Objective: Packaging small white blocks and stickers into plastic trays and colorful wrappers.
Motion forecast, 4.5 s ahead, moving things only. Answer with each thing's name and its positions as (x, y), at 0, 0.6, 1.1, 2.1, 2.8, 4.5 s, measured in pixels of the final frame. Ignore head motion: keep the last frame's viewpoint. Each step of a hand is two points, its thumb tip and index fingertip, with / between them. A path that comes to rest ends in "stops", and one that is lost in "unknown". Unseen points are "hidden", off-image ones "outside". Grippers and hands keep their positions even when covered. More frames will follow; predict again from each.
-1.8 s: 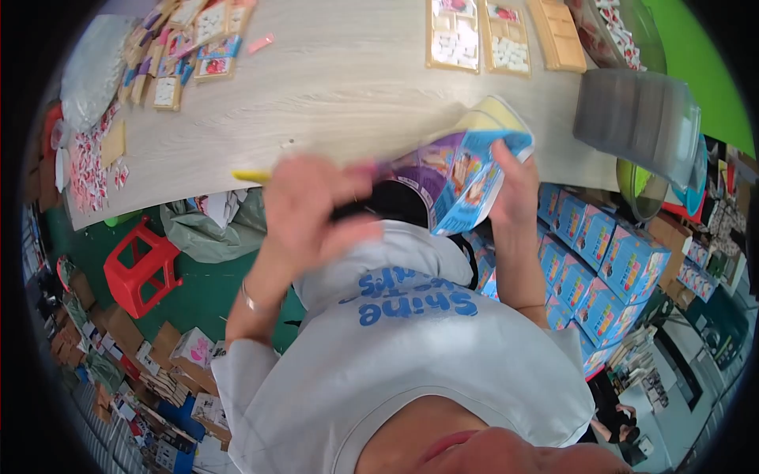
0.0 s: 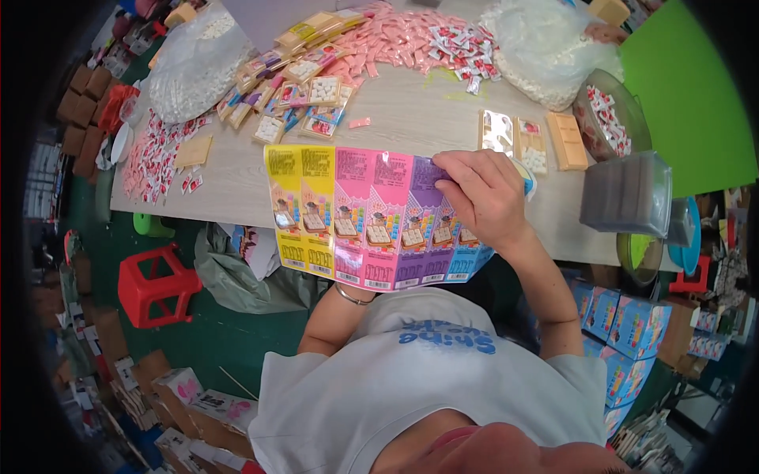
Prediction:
multicolored sticker sheet: (391, 220) (390, 264) (390, 259) (369, 277) (356, 268) (358, 279)
yellow label sticker: (285, 207) (287, 280) (288, 299) (282, 314) (291, 322) (307, 303)
yellow label sticker: (315, 211) (326, 278) (328, 294) (325, 310) (332, 309) (338, 295)
right hand: (445, 180)/(443, 157) (432, 212)/(431, 191) (416, 228)/(416, 204) (392, 267)/(393, 239) (375, 267)/(379, 246) (362, 248)/(368, 237)

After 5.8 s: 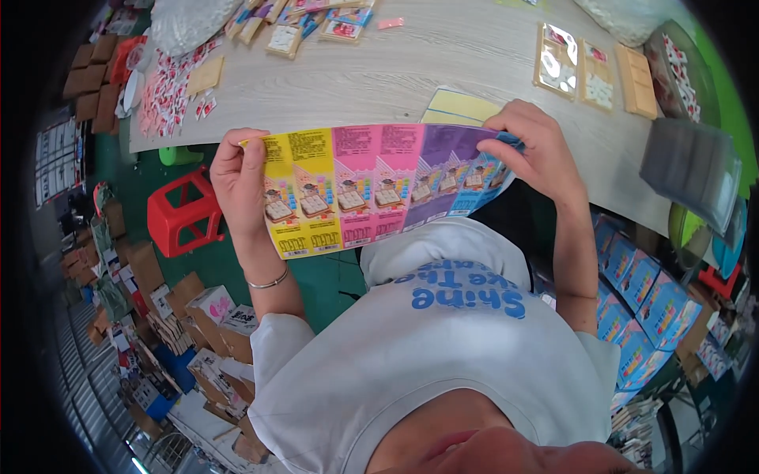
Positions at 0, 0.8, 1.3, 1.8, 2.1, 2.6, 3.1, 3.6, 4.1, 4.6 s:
multicolored sticker sheet: (391, 186) (456, 154) (480, 175) (489, 176) (488, 169) (482, 169) (487, 176) (485, 182) (496, 172) (519, 168)
yellow label sticker: (279, 198) (358, 108) (386, 132) (399, 130) (401, 130) (403, 134) (407, 133) (407, 127) (420, 118) (433, 148)
yellow label sticker: (314, 193) (371, 150) (402, 129) (411, 139) (411, 139) (410, 139) (414, 140) (417, 136) (434, 112) (459, 153)
left hand: (254, 143)/(261, 138) (482, 116)/(473, 111) (535, 139)/(533, 121) (553, 141)/(554, 133) (549, 133)/(549, 126) (544, 130)/(546, 121) (551, 142)/(555, 134) (556, 152)/(553, 145) (537, 137)/(531, 133) (490, 111)/(464, 104)
right hand: (483, 146)/(489, 127) (549, 139)/(551, 123) (577, 139)/(565, 148) (576, 168)/(585, 160) (573, 170)/(585, 163) (557, 202)/(567, 191) (560, 180)/(566, 172) (583, 156)/(587, 151) (570, 146)/(574, 141) (574, 139)/(577, 137)

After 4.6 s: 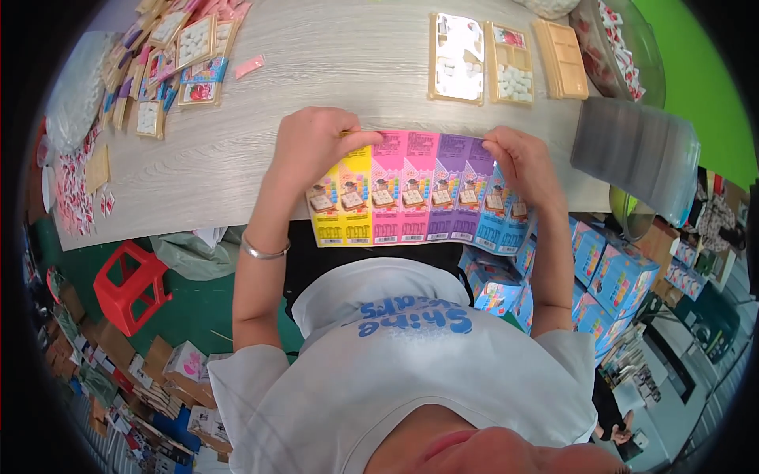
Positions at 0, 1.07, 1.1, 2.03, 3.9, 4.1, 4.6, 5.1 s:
multicolored sticker sheet: (427, 190) (404, 178) (403, 178) (393, 171) (380, 179) stops
wrapped tray of white blocks: (458, 58) (458, 58) (458, 58) (458, 58) (395, 61) (406, 92) (413, 133) (408, 133)
yellow label sticker: (323, 204) (314, 192) (315, 191) (357, 297) (397, 45) (406, 82) (401, 124) (403, 126)
yellow label sticker: (355, 196) (338, 191) (338, 190) (332, 180) (312, 140) stops
left hand: (378, 141)/(347, 141) (302, 139)/(310, 136) (302, 138)/(311, 135) (278, 135)/(277, 132) (379, 57)/(348, 38) (384, 96)/(364, 65) (387, 140)/(386, 104) (391, 140)/(381, 94)
right hand: (486, 146)/(489, 143) (320, 148)/(306, 124) (319, 146)/(308, 124) (426, 347)/(439, 333) (433, 48)/(456, 27) (428, 101)/(427, 73) (441, 106)/(415, 99) (451, 132)/(432, 108)

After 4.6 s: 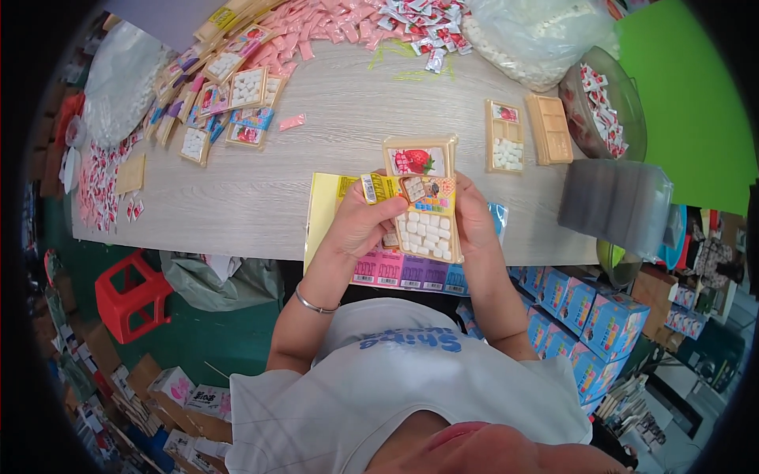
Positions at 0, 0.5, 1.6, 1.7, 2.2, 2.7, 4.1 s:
wrapped tray of white blocks: (423, 198) (420, 198) (404, 256) (406, 246) (257, 73) hidden hidden
yellow label sticker: (415, 190) (417, 192) (411, 244) (376, 213) (232, 85) hidden hidden
yellow label sticker: (346, 186) (346, 186) (346, 186) (346, 186) (346, 186) (342, 237) (334, 238)
left hand: (403, 202)/(404, 172) (407, 202)/(401, 164) (394, 261)/(394, 240) (396, 255)/(396, 235) (244, 87)/(252, 77) (372, 217)/(353, 175) (337, 175)/(329, 162)
right hand: (447, 177)/(427, 170) (453, 198)/(439, 178) (408, 252)/(403, 241) (407, 247)/(406, 232) (452, 189)/(472, 146) (443, 201)/(455, 172) (375, 242)/(376, 239)

